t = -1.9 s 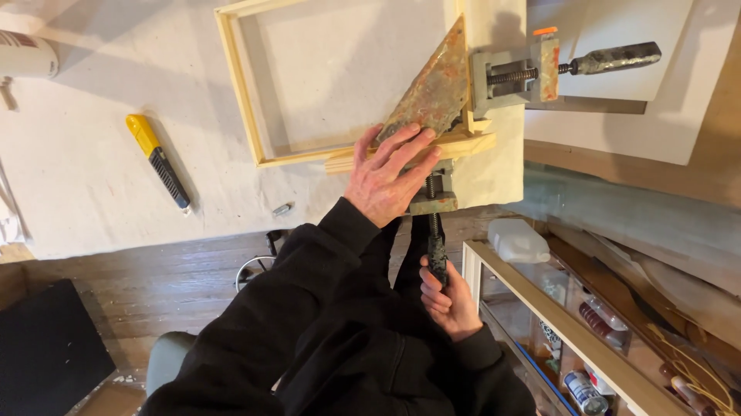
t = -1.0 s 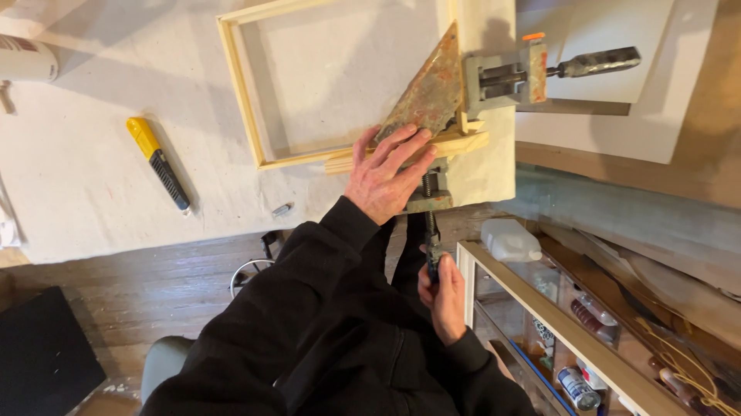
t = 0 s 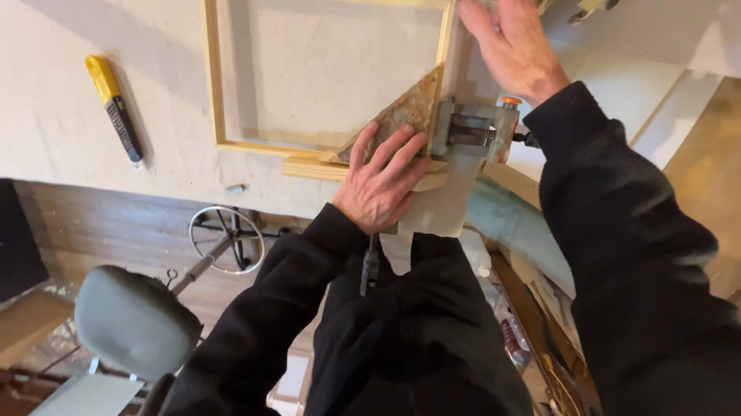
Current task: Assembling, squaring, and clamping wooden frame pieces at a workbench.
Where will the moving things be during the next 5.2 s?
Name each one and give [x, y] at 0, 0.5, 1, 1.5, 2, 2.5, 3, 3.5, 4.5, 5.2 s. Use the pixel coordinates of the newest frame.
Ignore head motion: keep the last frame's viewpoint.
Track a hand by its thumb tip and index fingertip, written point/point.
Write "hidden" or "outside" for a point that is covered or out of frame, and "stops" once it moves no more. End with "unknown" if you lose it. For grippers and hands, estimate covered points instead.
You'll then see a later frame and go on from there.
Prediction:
black clamp screw handle: [531, 139] [531, 139] [531, 139] [531, 139] [558, 140] [549, 136] [551, 135] [550, 135] [530, 130] [554, 137]
right hand: [463, 7]/outside [468, 23]/[472, 11] [467, 4]/[474, 23] [514, 89]/[529, 41] [549, 135]/[549, 126] [555, 121]/[545, 132] [557, 123]/[560, 115] [549, 117]/[541, 148] [509, 138]/[532, 124] [546, 201]/[542, 206]

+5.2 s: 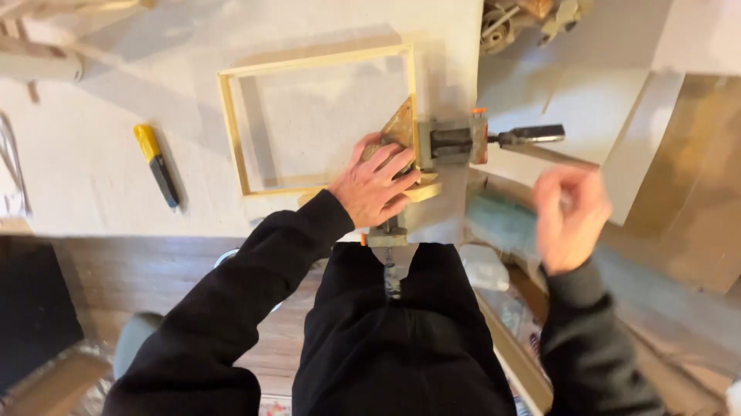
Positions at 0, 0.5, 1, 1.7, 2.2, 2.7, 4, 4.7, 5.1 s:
black clamp screw handle: [393, 282] [399, 285] hidden hidden [427, 284] [427, 284] hidden hidden hidden
rectangular light wooden frame: [323, 125] [323, 125] [323, 125] [326, 121] [335, 113] [336, 120] [351, 126] [339, 124] [362, 130]
left hand: [404, 200]/[412, 173] [411, 193]/[416, 164] [405, 192]/[410, 166] [322, 196]/[334, 185] [322, 192]/[336, 179] stops
right hand: [535, 183]/[533, 188] [404, 272]/[392, 274] [366, 233]/[434, 211] [376, 215]/[428, 180] [383, 217]/[419, 185] [386, 221]/[422, 189] [439, 183]/[447, 186] [453, 223]/[462, 230] [443, 194]/[468, 198]

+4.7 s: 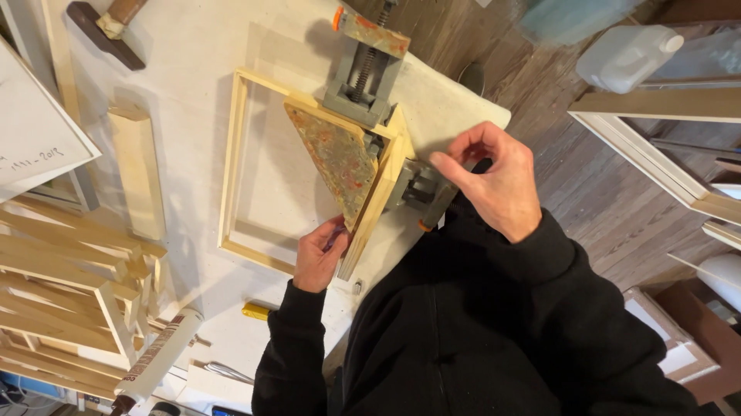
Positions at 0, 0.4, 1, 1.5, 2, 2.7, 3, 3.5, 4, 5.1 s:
black clamp screw handle: hidden hidden hidden hidden [485, 217] [481, 219] [482, 214] [482, 213] [476, 212] [463, 229]
left hand: [346, 232]/[348, 213] [345, 234]/[345, 212] [344, 235]/[345, 215] [341, 236]/[341, 217] [340, 239]/[341, 219] [336, 234]/[337, 215] [319, 207]/[312, 188] [396, 163]/[372, 132] [358, 152]/[340, 144] [448, 227]/[413, 227]
right hand: [436, 159]/[454, 152] [394, 153]/[420, 126] [388, 142]/[409, 120] [447, 192]/[466, 161] [490, 224]/[485, 204] [491, 211]/[478, 233] [476, 217]/[475, 202] [474, 216]/[473, 204] [464, 229]/[470, 200] [443, 50]/outside

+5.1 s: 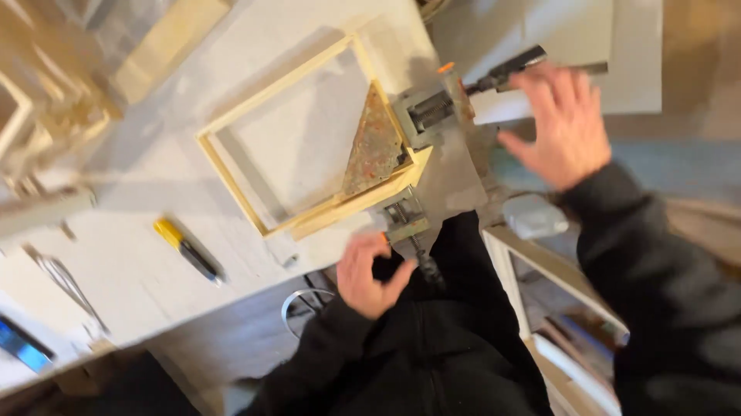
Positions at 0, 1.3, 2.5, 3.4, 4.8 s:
small strip of metal frame nails: [291, 261] hidden [323, 375] [328, 363] [318, 382]
left hand: [410, 261]/[385, 243] [298, 250]/[291, 246] [324, 370]/[329, 355] [329, 357]/[337, 344] [331, 368]/[339, 355]
right hand: [505, 136]/[517, 79] [455, 222]/[449, 228] [347, 360]/[349, 353] [322, 381]/[309, 380] [330, 378]/[317, 375]

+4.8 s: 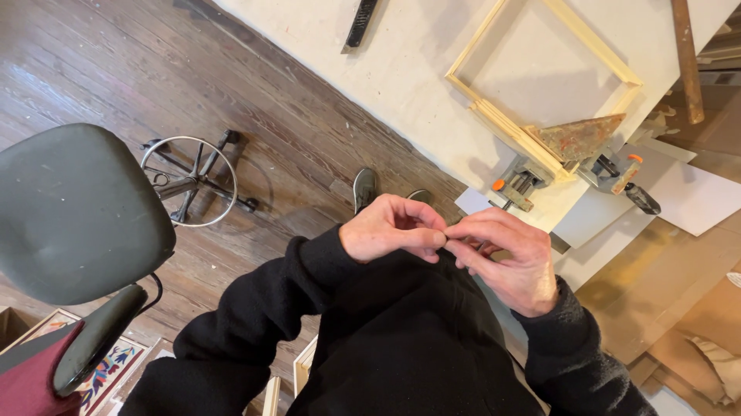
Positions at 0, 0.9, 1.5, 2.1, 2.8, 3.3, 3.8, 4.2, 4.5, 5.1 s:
wooden-handled hammer: [685, 52] [685, 52] [685, 52] [700, 114] [714, 175] [630, 168] [621, 173] [664, 213] [659, 261] [616, 272]
small strip of metal frame nails: [441, 237] [385, 69] [410, 84] stops
single small metal frame nail: [447, 237] [539, 226] [560, 247] hidden hidden [576, 192] [578, 197] hidden hidden hidden
left hand: [436, 239]/[445, 237] [392, 85]/[395, 75] [562, 249]/[565, 240] [572, 214]/[580, 204] [560, 207]/[570, 199] [559, 202]/[568, 189] [563, 206]/[576, 194] [566, 210]/[576, 202] [563, 212]/[571, 206] [562, 210]/[567, 205]
right hand: [453, 246]/[449, 231] [548, 232]/[535, 230] [558, 254]/[564, 245] [712, 152]/outside [632, 191]/[652, 198] [583, 195]/[606, 204] [582, 199]/[603, 204] [616, 241]/[621, 237] [600, 301]/[602, 291] [579, 313]/[589, 295]

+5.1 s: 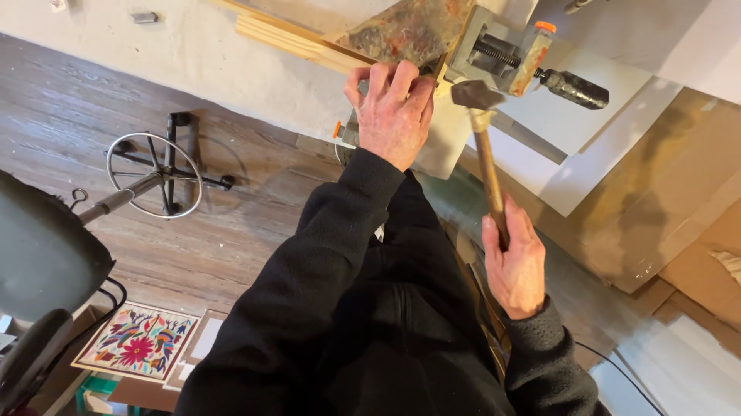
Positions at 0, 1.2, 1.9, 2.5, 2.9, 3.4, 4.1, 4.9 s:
wooden-handled hammer: [485, 156] [482, 146] [588, 259] [452, 174] [455, 172] [473, 167] [473, 170] outside
left hand: [429, 93]/[427, 84] [427, 92]/[425, 83] [431, 88]/outside [428, 91]/outside [424, 92]/[439, 1] [420, 92]/[442, 3] [422, 91]/[444, 1] [415, 154]/[423, 134]
right hand: [490, 219]/[501, 192] [486, 215]/[501, 187] [516, 289]/[523, 268] [467, 225]/[475, 221] [471, 223]/[478, 219] [478, 222]/[484, 220] [478, 229]/[482, 224] outside

